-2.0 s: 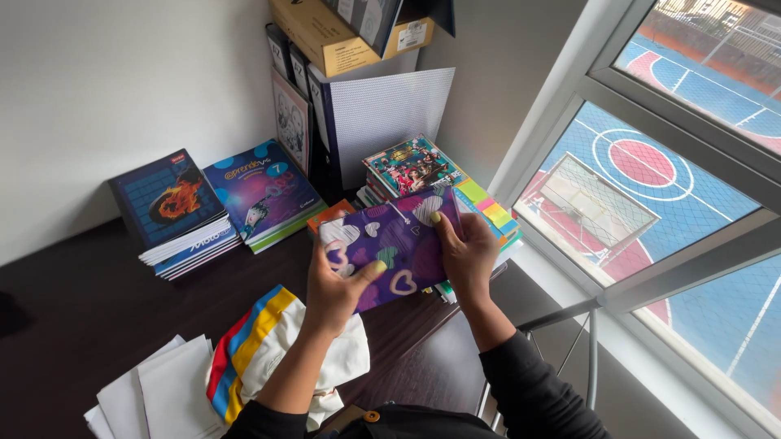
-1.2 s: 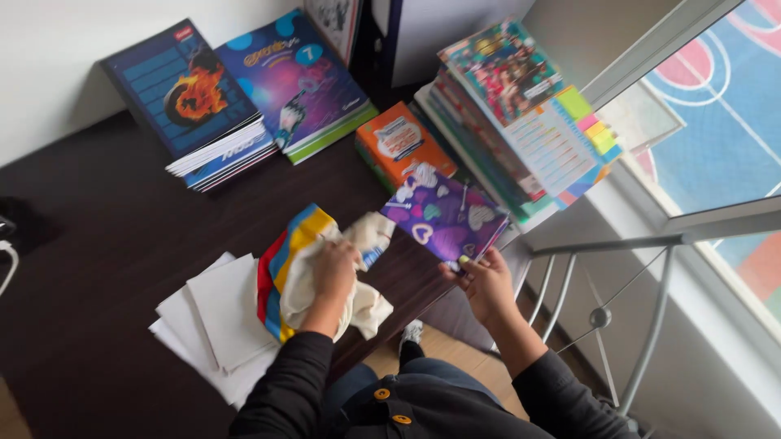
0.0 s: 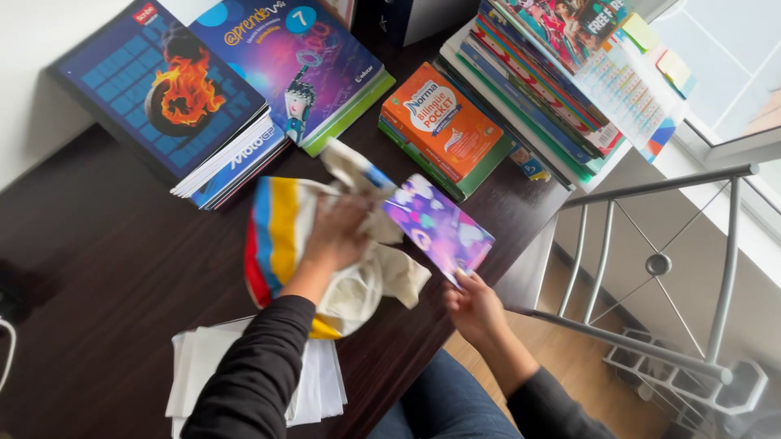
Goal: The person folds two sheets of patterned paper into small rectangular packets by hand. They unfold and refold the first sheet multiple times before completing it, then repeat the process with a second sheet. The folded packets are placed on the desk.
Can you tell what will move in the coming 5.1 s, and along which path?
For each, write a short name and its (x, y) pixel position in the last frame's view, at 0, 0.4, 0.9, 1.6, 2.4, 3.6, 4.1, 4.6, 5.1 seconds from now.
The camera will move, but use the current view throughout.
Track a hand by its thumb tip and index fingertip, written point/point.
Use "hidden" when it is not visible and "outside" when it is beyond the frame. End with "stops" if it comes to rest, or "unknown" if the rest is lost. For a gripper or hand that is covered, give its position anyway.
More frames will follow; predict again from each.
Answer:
purple heart-patterned paper sheet: (438, 228) (392, 185) (383, 169) (372, 161) (368, 168) stops
purple heart-patterned paper sheet: (210, 366) (210, 366) (210, 366) (210, 366) (229, 383) (396, 274) (460, 259) (409, 188) (422, 263)
white cloth with yellow, blue and red stripes: (327, 250) (238, 277) (222, 294) stops
left hand: (374, 236)/(375, 205) (259, 235)/(247, 213) (373, 196)/(358, 169) (372, 195)/(364, 172) (199, 428)/(190, 422) (238, 279)/(225, 271) (491, 260)/(402, 221) (215, 302)/(219, 295) (79, 431)/(133, 413)
right hand: (456, 271)/(459, 271) (397, 241)/(430, 227) (378, 225)/(389, 191) (372, 220)/(379, 180) (277, 415)/(226, 380) (489, 195)/(498, 211) (513, 218)/(505, 238) (616, 77)/(604, 84) (636, 93)/(660, 45)

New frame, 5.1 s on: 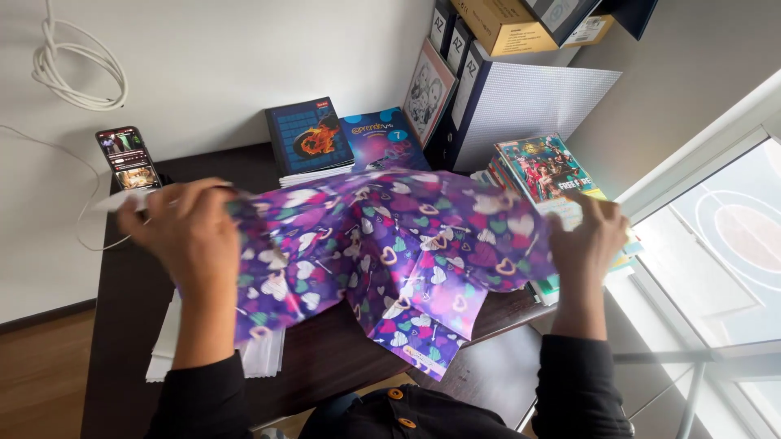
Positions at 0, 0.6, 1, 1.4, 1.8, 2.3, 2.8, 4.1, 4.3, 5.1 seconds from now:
purple heart-patterned paper sheet: (384, 250) (357, 242) (389, 334) (291, 425) (457, 404) outside outside outside outside outside
left hand: (205, 200)/(227, 204) (307, 237)/(290, 214) (280, 286)/(243, 244) (234, 339)/(199, 313) (322, 347)/(319, 340) (429, 350)/(440, 336) (433, 344)/(431, 332) (518, 413)/(521, 389) outside/(581, 433) outside
right hand: (555, 216)/(568, 192) (468, 196)/(474, 203) (443, 280)/(450, 284) (384, 398)/(382, 406) outside outside outside outside outside outside

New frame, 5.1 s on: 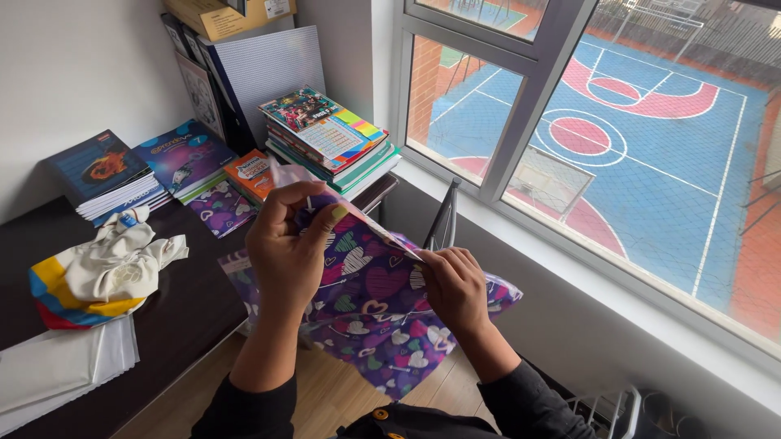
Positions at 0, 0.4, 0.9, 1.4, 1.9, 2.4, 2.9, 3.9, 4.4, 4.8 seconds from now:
purple heart-patterned paper sheet: (372, 299) (378, 300) (379, 331) (379, 304) (381, 303) (372, 295) (416, 285) (423, 292) (429, 230) (447, 236)
left hand: (337, 206)/(318, 187) (363, 229)/(368, 236) (391, 250)/(389, 254) (304, 200)/(264, 166) (375, 261)/(372, 249) (392, 253)/(385, 255) (320, 266)/(307, 265) (358, 270)/(342, 219) (313, 249)/(304, 224) (357, 242)/(353, 217)
right hand: (420, 263)/(416, 256) (419, 261)/(413, 260) (399, 262)/(394, 263) (438, 267)/(439, 273) (464, 259)/(467, 263) (497, 239)/(500, 238) (509, 237)/(502, 242) (455, 249)/(442, 242) (516, 221)/(521, 222) (518, 244)/(535, 232)

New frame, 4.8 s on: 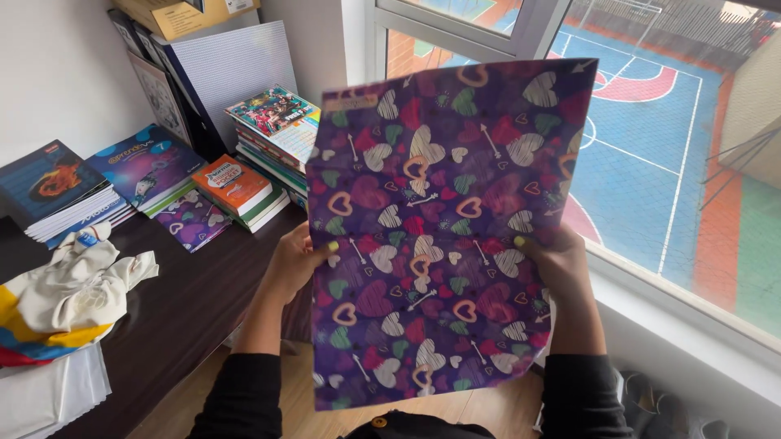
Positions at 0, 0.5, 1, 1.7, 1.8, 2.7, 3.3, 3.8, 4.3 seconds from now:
purple heart-patterned paper sheet: (433, 238) (517, 175) (434, 253) (416, 283) (431, 284) (421, 309) (461, 250) (400, 241) (353, 252)
left hand: (341, 250)/(334, 223) (349, 262)/(357, 242) (406, 288)/(334, 222) (358, 264)/(356, 243) (321, 268)/(312, 258) (400, 256)/(397, 253) (382, 267)/(373, 285) (301, 216)/(297, 248) (279, 239)/(272, 215)
right hand: (504, 243)/(521, 229) (568, 232)/(580, 229) (501, 261)/(522, 235) (498, 223)/(496, 224) (522, 221)/(531, 228) (412, 258)/(413, 253) (460, 230)/(516, 176) (505, 281)/(509, 245) (436, 277)/(451, 236)

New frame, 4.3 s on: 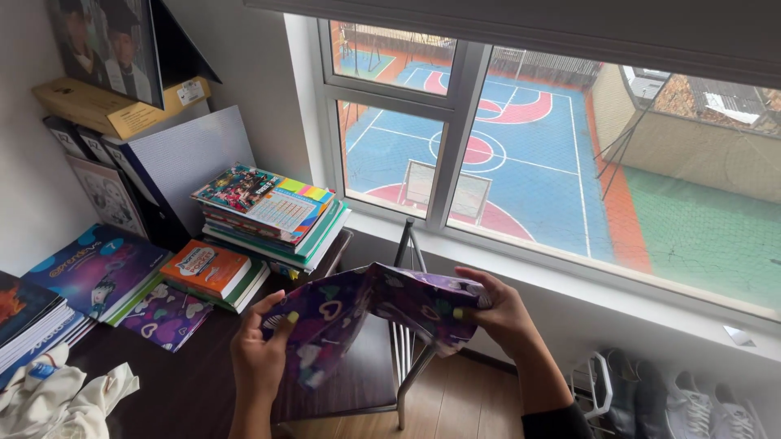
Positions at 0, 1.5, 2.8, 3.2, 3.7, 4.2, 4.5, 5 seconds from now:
purple heart-patterned paper sheet: (372, 311) (349, 386) (395, 425) (390, 417) (383, 413) (405, 406) (385, 408) (371, 400)
left hand: (295, 317)/(282, 295) (267, 331)/(281, 320) (401, 368)/(405, 361) (394, 361)/(397, 355) (395, 351)/(398, 345) (324, 346)/(326, 344) (315, 320)/(320, 318) (370, 335)/(370, 338)
right hand: (455, 314)/(455, 274) (451, 349)/(461, 348) (434, 353)/(437, 347) (426, 349)/(431, 346) (414, 347)/(412, 341) (487, 327)/(485, 319) (481, 314)/(482, 305) (363, 335)/(362, 337)

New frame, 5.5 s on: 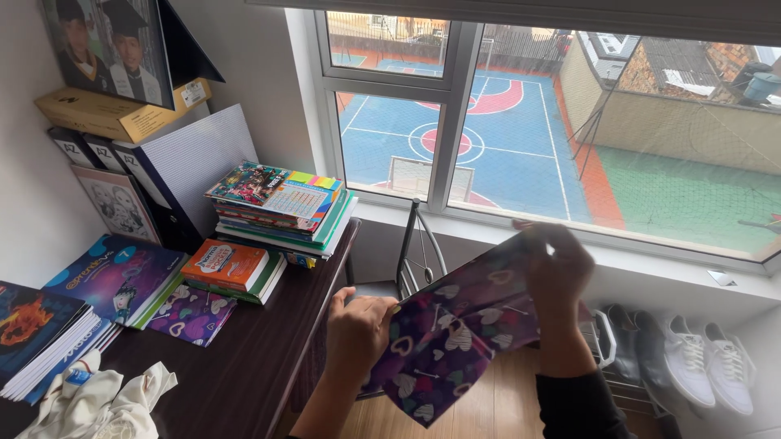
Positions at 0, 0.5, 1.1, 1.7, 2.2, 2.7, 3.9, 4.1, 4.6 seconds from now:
purple heart-patterned paper sheet: (458, 327) (496, 293) (490, 322) (454, 299) (422, 294) (450, 318) (432, 333) (455, 312) (468, 322)
left hand: (393, 305)/(395, 305) (356, 288)/(357, 286) (381, 322)/(385, 320) (446, 274)/(455, 273) (412, 249)/(418, 244) (408, 294)/(406, 290) (402, 298)/(428, 294) (384, 269)/(407, 281) (431, 307)/(425, 305)
right hand: (530, 239)/(522, 237) (586, 237)/(579, 223) (593, 248)/(590, 245) (466, 271)/(463, 271) (521, 289)/(520, 281) (526, 262)/(514, 249) (500, 309)/(489, 298) (438, 355)/(423, 350) (494, 281)/(488, 268)

